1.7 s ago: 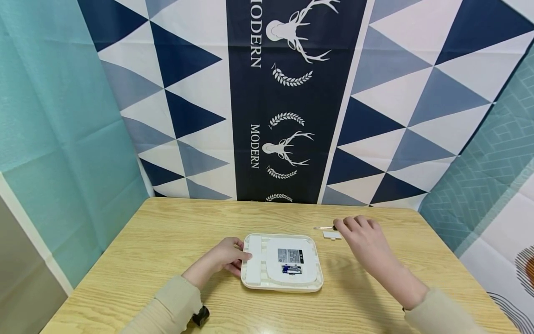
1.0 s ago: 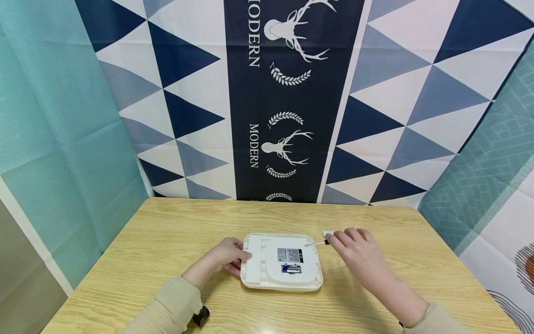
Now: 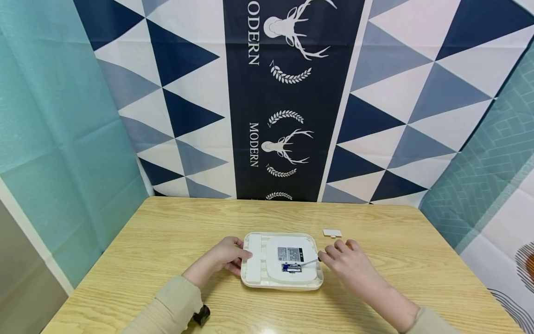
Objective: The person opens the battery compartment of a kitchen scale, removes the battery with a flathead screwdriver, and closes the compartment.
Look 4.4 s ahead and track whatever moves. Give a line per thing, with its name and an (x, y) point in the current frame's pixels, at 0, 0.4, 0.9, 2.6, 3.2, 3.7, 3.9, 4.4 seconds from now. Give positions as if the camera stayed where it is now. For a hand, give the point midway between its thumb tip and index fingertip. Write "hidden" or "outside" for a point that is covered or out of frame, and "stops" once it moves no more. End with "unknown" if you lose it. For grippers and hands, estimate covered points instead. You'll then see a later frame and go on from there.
right hand: (337, 256) (335, 254) (330, 253) (330, 260) (334, 268) (333, 268) (334, 268) (330, 259)

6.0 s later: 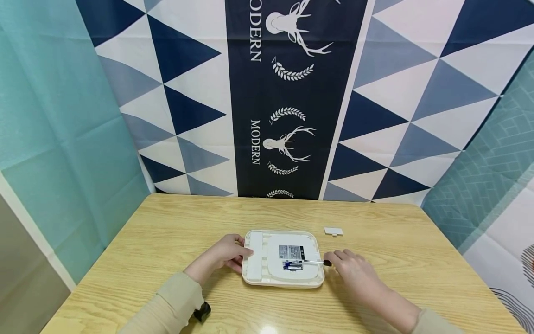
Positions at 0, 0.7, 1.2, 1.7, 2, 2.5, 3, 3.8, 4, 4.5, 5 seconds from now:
yellow-handled flathead screwdriver: (327, 263) (322, 263) (316, 259) (313, 259) (312, 259) (310, 260) (307, 260) (317, 260) (319, 262) (315, 268) (321, 260)
right hand: (340, 263) (337, 260) (334, 254) (331, 254) (331, 254) (328, 254) (327, 255) (332, 257) (333, 257) (332, 265) (337, 258)

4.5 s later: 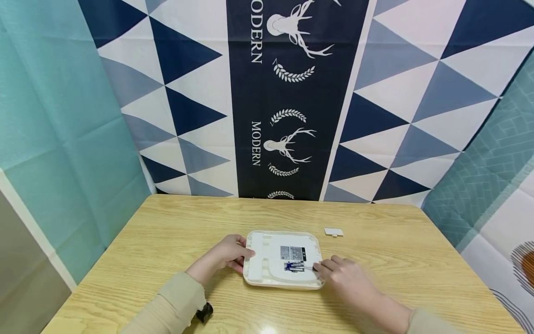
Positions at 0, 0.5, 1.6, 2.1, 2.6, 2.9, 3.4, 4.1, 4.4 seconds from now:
yellow-handled flathead screwdriver: (315, 269) (322, 261) (316, 261) (316, 261) (316, 261) (319, 263) (325, 268) stops
right hand: (332, 266) (337, 259) (331, 255) (332, 256) (332, 257) (332, 259) (339, 263) (341, 269) (340, 269)

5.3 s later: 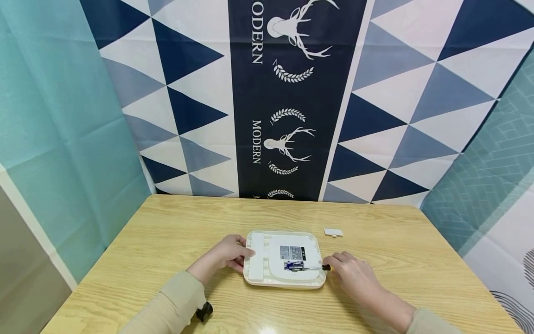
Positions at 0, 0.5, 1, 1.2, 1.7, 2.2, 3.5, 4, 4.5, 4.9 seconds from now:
yellow-handled flathead screwdriver: (326, 267) (337, 255) (340, 237) (346, 232) (353, 224) (357, 226) (354, 227) stops
right hand: (339, 268) (346, 256) (352, 242) (356, 236) (364, 228) (363, 229) (365, 231) (365, 230) (360, 226) (354, 226)

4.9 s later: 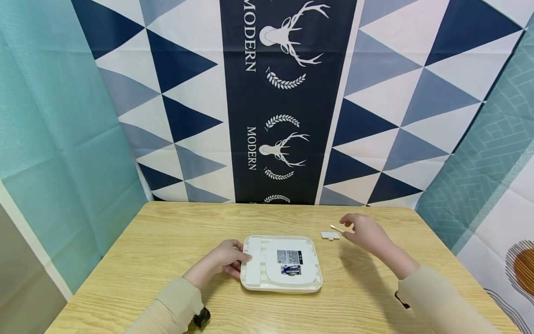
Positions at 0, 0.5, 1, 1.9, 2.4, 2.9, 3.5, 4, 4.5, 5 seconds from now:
blue and silver battery: (290, 272) (290, 272) (290, 272) (290, 272) (291, 272) (290, 271) (294, 267) (301, 262) (310, 253) (323, 248)
right hand: (351, 229) (335, 236) (319, 251) (305, 273) (304, 271) (304, 270) (308, 266) (318, 260) (327, 252) (338, 248)

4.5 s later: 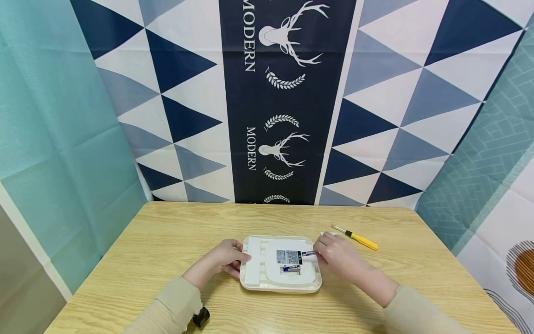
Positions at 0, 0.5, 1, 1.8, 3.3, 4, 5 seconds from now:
blue and silver battery: (310, 253) (322, 248) (328, 246) stops
right hand: (327, 252) (338, 248) (344, 247) (346, 246) (337, 241) (320, 247) (307, 261)

